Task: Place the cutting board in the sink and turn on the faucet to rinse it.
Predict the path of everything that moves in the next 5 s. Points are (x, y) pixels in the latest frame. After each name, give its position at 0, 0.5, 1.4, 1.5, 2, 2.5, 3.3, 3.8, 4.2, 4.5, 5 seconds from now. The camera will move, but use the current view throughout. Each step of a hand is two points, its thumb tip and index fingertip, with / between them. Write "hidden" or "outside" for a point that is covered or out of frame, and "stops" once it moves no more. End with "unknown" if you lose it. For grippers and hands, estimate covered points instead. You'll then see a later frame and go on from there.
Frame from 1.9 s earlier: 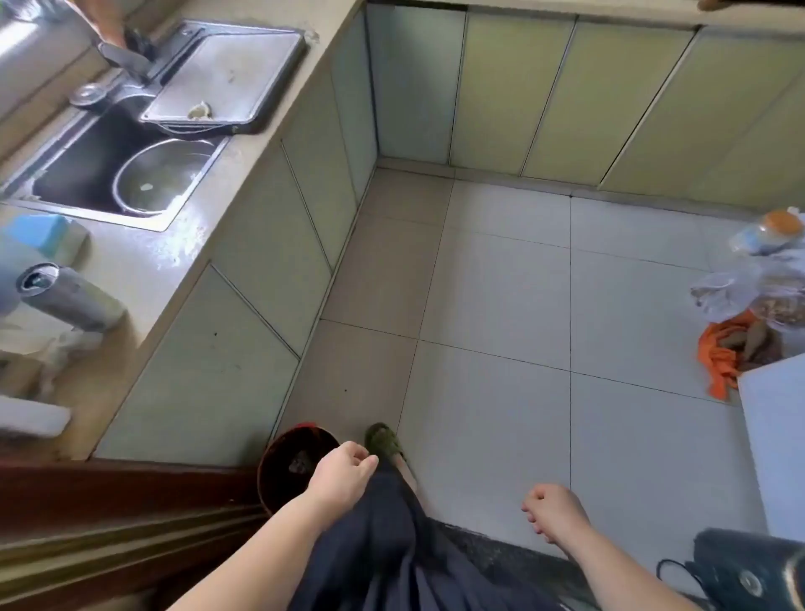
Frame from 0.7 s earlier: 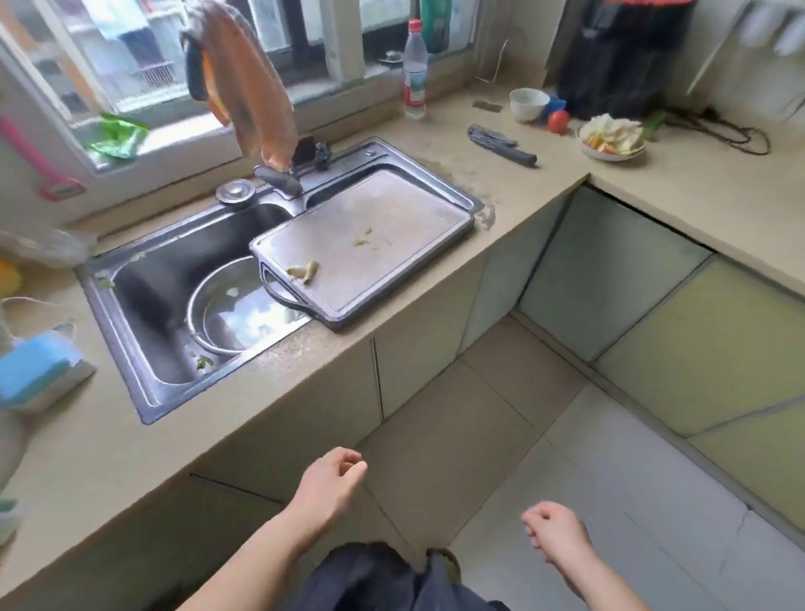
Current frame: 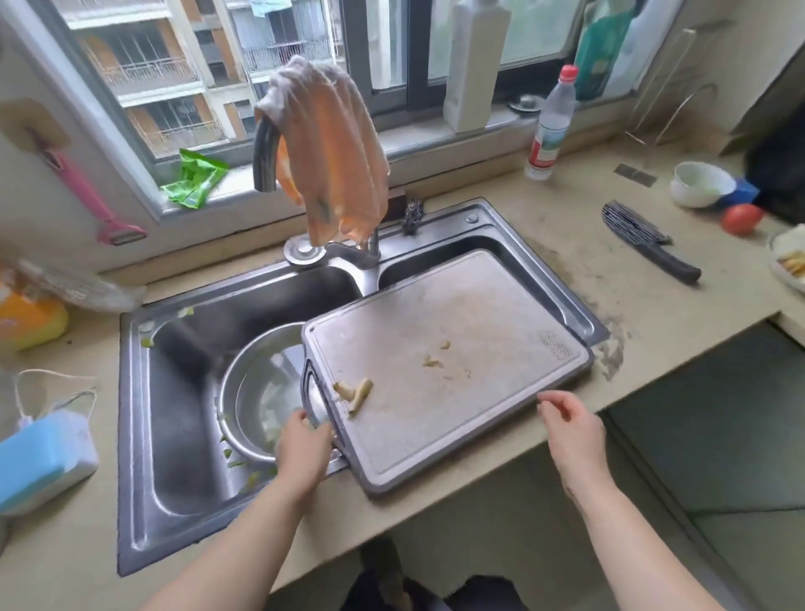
grey cutting board with handle: (443, 363) (445, 361) (384, 356) (387, 358) (429, 364) (447, 356) (447, 356) (444, 327) (447, 325) (454, 314) (447, 312)
curved chrome faucet: (308, 164) (308, 164) (308, 164) (308, 164) (308, 164) (308, 164) (278, 161) (426, 160) (443, 153) stops
peach towel: (327, 151) (327, 151) (327, 151) (327, 151) (327, 151) (327, 151) (333, 152) (392, 148) stops
pale vegetable scraps: (353, 394) (353, 394) (353, 394) (353, 394) (353, 394) (353, 394) (353, 394) (353, 394) (353, 394) (362, 342) (472, 296)
left hand: (327, 424)/(323, 416) (321, 416)/(327, 412) (224, 376)/(230, 384) (227, 388)/(233, 396) unknown
right hand: (545, 403)/(536, 394) (526, 313)/(535, 298) (474, 303)/(473, 328) (474, 301)/(472, 326) (482, 279)/(487, 292) (481, 288)/(489, 286) (272, 217)/(250, 160) (443, 158)/(431, 166) (461, 216)/(436, 222) (403, 342)/(365, 310) (427, 302)/(404, 281)

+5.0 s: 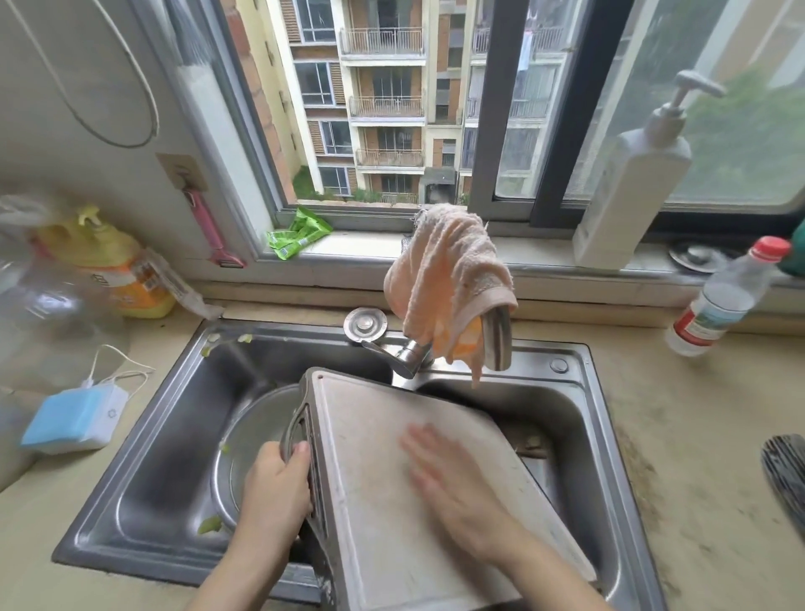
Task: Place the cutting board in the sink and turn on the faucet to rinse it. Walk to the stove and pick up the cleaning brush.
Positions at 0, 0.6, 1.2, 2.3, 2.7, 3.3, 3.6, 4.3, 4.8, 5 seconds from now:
grey cutting board with handle: (428, 498) (419, 497) (433, 488) (430, 481) (443, 468) stops
left hand: (300, 438)/(301, 464) (301, 436)/(303, 459) (335, 439)/(332, 436) (325, 493)/(337, 499) (353, 541)/(354, 556) outside outside outside unknown
right hand: (413, 470)/(403, 429) (467, 488)/(458, 455) (533, 500)/(546, 500) (533, 530)/(531, 513) (557, 564)/(556, 544) outside outside unknown

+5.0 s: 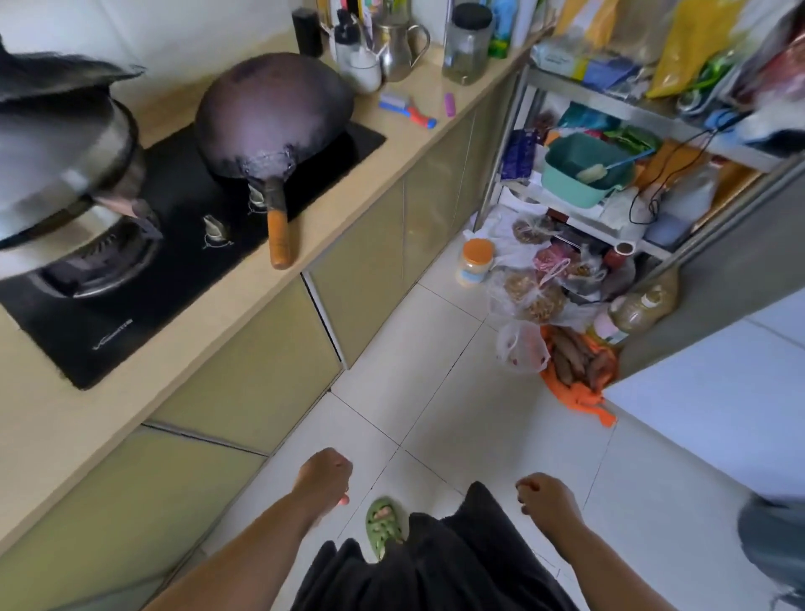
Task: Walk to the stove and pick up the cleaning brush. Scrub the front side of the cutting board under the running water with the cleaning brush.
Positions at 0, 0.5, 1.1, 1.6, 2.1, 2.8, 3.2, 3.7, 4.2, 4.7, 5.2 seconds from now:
blue and red cleaning brush: (407, 111) (407, 111) (407, 111) (400, 107) (411, 129) (371, 312) (288, 452) outside outside hidden hidden
left hand: (339, 468)/(349, 476) (401, 313)/(407, 312) (411, 149)/(405, 140) (399, 155)/(390, 130) (407, 159)/(409, 160) (449, 380)/(452, 389) (401, 493)/(408, 493) outside outside unknown
right hand: (527, 494)/(520, 502) (535, 326)/(532, 333) (456, 134)/(448, 134) (408, 116)/(413, 109) (424, 135)/(419, 133) (388, 305)/(387, 307) (309, 439)/(314, 445) outside outside unknown

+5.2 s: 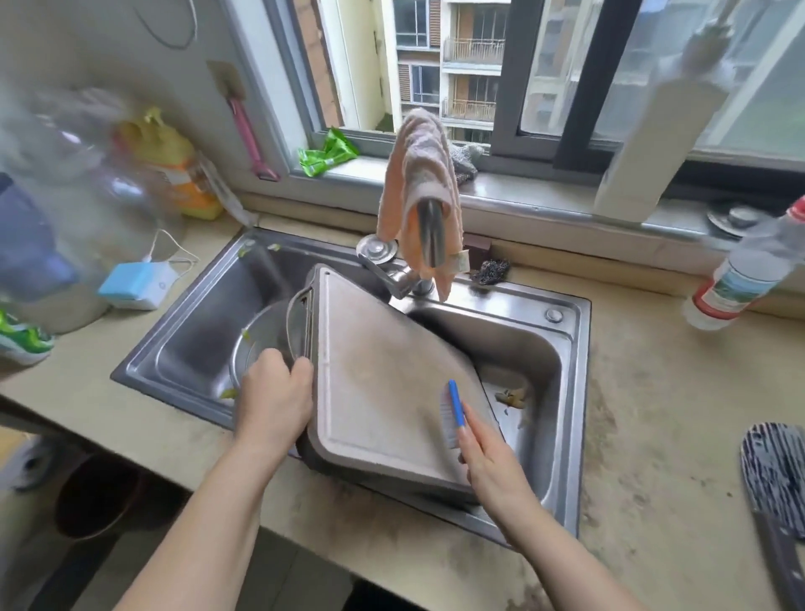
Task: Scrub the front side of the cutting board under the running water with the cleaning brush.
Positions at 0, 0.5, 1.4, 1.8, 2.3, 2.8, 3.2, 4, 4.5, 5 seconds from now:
grey cutting board with handle: (387, 384) (383, 407) (377, 437) (370, 422) (373, 416) (383, 427) (384, 427) (395, 420) (386, 431) (372, 422)
blue and red cleaning brush: (455, 416) (411, 366) (404, 350) (361, 253) (359, 262) (398, 338) (346, 345) (278, 304) (402, 401) (502, 450)
left hand: (295, 357)/(288, 380) (281, 360)/(281, 358) (239, 400)/(246, 378) (247, 376)/(254, 362) (243, 369)/(260, 348) (241, 374)/(258, 347) (241, 373)/(258, 347) (242, 373)/(244, 359) (240, 370)/(253, 360) (236, 374)/(254, 366)
right hand: (458, 423)/(453, 390) (415, 373)/(419, 344) (397, 361)/(418, 342) (375, 278)/(374, 269) (371, 285)/(370, 270) (395, 346)/(403, 328) (348, 355)/(362, 328) (291, 309)/(299, 286) (403, 410)/(412, 378) (502, 456)/(521, 432)

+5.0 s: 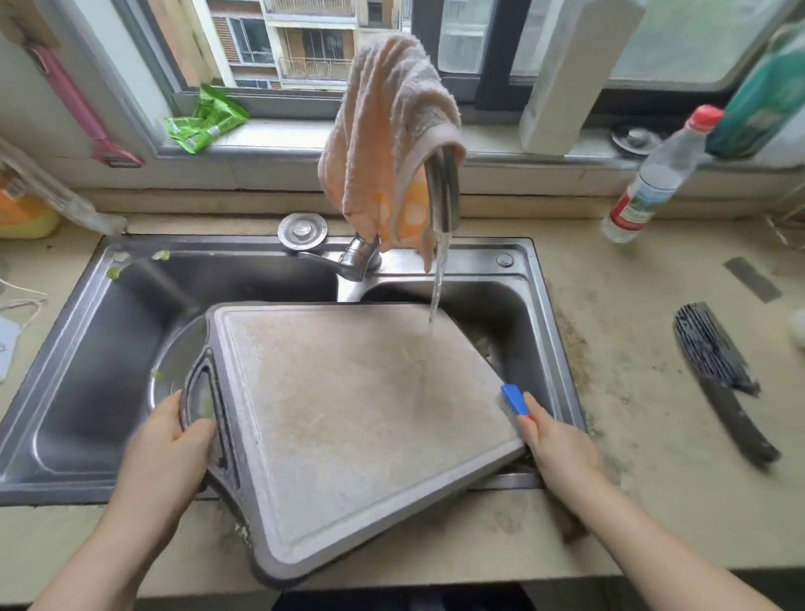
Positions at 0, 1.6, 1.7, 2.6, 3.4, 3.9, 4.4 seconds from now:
grey cutting board with handle: (358, 422) hidden (352, 436) (362, 434) (374, 433) (371, 437) (374, 430)
blue and red cleaning brush: (517, 403) (499, 396) (488, 410) (515, 397) (439, 409) (454, 404) (496, 426)
right hand: (521, 408)/(525, 379) (499, 415)/(509, 377) (497, 423)/(501, 381) (522, 406)/(529, 374) (448, 428)/(446, 385) (456, 421)/(457, 377) (502, 440)/(495, 396)

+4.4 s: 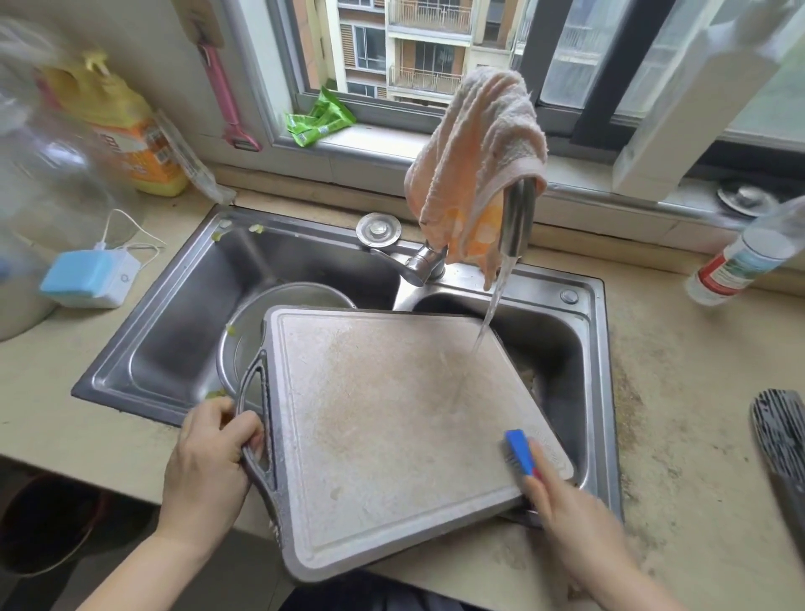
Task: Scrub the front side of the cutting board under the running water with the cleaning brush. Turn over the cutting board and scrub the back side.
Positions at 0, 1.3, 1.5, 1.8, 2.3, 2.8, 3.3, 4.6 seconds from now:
grey cutting board with handle: (402, 426) (738, 410) (747, 339) (775, 434) outside outside (356, 564) (419, 431)
blue and red cleaning brush: (521, 456) outside outside (777, 358) outside (715, 582) (566, 527) (324, 415)
left hand: (242, 448)/(247, 449) (715, 318)/(741, 266) outside outside unknown
right hand: (524, 472)/(527, 427) outside outside (789, 388)/(783, 316) outside outside/(724, 517) (562, 585)/(569, 457) (336, 431)/(326, 391)

